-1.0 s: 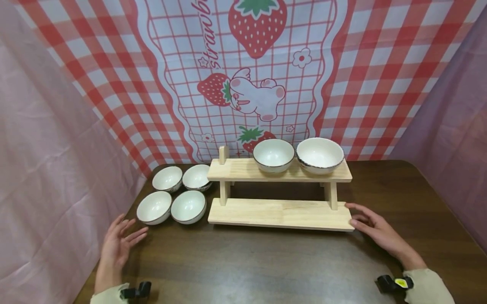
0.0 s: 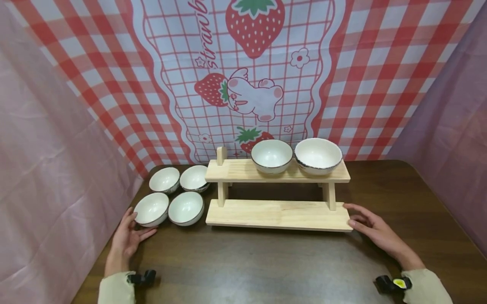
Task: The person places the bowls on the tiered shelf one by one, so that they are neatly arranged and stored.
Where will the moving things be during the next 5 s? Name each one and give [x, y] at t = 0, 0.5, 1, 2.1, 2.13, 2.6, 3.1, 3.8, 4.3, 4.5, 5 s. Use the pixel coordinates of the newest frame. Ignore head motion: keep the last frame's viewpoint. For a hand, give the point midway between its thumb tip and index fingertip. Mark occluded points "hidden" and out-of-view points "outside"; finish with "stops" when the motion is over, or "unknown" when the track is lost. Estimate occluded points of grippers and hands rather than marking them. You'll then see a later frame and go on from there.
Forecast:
white bowl with dark rim: [151, 209] [152, 209] [152, 209] [151, 210] [151, 210] [147, 212] [142, 208] [146, 199] [153, 191] [157, 187] [168, 177]
left hand: [140, 209] [139, 208] [145, 207] [144, 209] [144, 209] [138, 212] [134, 208] [138, 199] [146, 190] [149, 186] [160, 175]

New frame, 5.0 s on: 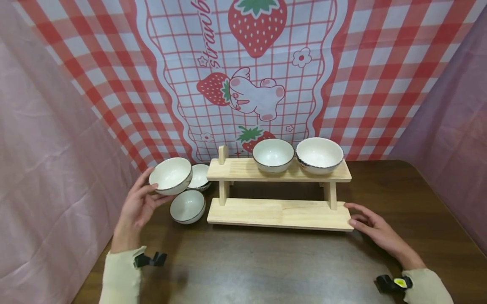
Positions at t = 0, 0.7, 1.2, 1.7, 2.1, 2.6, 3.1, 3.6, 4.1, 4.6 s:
white bowl with dark rim: [170, 176] [197, 164] [215, 159] [226, 159] stops
left hand: [163, 173] [187, 162] [205, 156] [217, 156] [220, 155] [221, 156] [221, 155] [220, 155] [220, 155] [213, 155]

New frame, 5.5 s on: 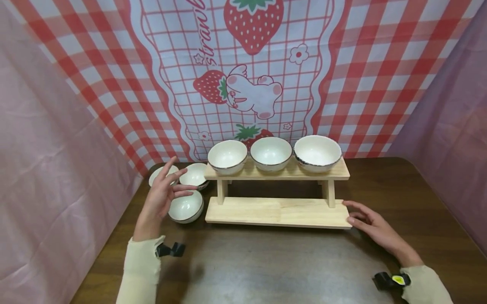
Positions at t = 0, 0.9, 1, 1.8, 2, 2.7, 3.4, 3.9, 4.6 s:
left hand: [183, 163] [155, 187] [155, 189] [167, 199] [169, 201] [179, 202] stops

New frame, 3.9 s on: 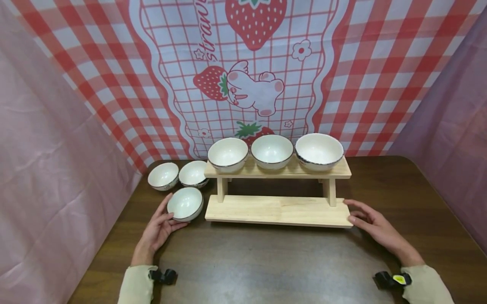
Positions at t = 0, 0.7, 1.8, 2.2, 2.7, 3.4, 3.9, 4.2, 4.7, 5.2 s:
white bowl with dark rim: [185, 204] [183, 204] [193, 199] [202, 199] [221, 201] [250, 201] [275, 204] [289, 205] [310, 208] [318, 206]
left hand: [178, 202] [177, 202] [185, 196] [194, 195] [212, 195] [239, 194] [264, 196] [276, 197] [298, 199] [307, 198]

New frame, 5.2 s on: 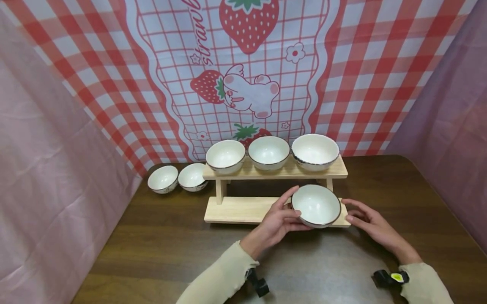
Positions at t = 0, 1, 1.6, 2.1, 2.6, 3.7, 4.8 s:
left hand: [304, 198] [309, 196] [306, 196] [295, 194] [273, 195] [189, 195] [152, 192]

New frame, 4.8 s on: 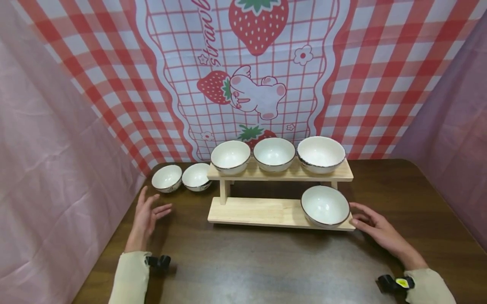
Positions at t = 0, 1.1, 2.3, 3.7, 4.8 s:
white bowl with dark rim: [167, 178] [167, 179] [167, 178] [163, 181] [160, 186]
left hand: [156, 191] [160, 183] [162, 182] [157, 185] [153, 187]

